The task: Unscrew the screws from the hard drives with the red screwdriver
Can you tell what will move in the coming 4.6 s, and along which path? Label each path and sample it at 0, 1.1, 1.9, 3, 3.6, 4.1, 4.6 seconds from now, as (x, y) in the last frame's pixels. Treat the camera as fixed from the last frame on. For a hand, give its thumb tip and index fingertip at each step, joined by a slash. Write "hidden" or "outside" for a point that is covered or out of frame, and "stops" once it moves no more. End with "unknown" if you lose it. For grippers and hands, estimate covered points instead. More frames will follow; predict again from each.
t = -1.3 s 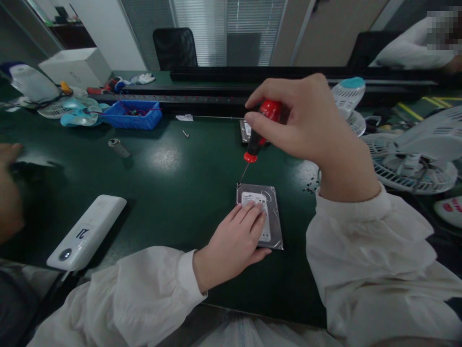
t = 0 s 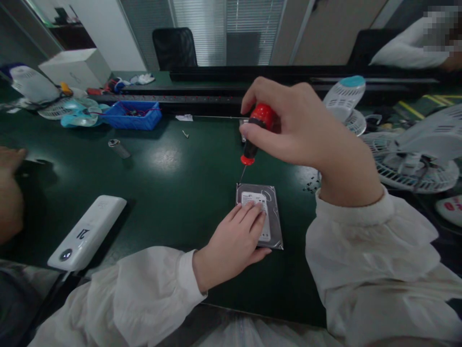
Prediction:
right hand: (245, 130)/(245, 121) (241, 127)/(230, 120) (236, 131)/(229, 109) (245, 130)/(242, 123) (244, 122)/(249, 120) (252, 122)/(255, 117) (263, 127)/(256, 112)

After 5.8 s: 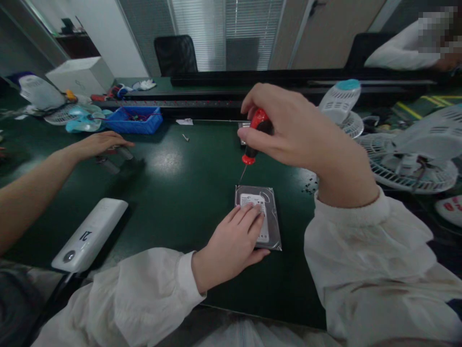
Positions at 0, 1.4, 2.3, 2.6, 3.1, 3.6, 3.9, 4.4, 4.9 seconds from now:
right hand: (240, 131)/(244, 123) (244, 140)/(238, 125) (240, 134)/(238, 122) (236, 133)/(239, 122) (243, 136)/(241, 119) (245, 137)/(241, 116) (245, 138)/(242, 123) (241, 130)/(244, 118) (240, 130)/(242, 117)

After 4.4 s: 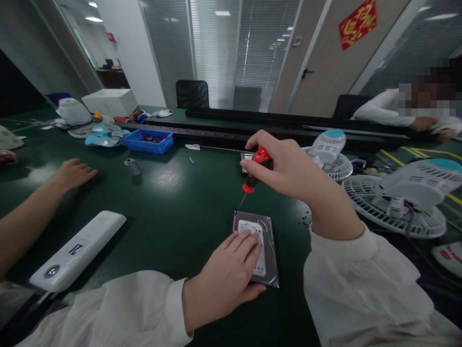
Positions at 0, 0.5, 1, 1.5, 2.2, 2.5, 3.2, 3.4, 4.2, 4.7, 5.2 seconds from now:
right hand: (244, 163)/(247, 154) (243, 164)/(245, 153) (248, 161)/(243, 154) (247, 170)/(239, 155) (248, 165)/(243, 153) (241, 164)/(247, 157) (245, 168)/(240, 155) (244, 162)/(245, 154) (241, 163)/(241, 158) (238, 169)/(245, 167) (244, 164)/(247, 158)

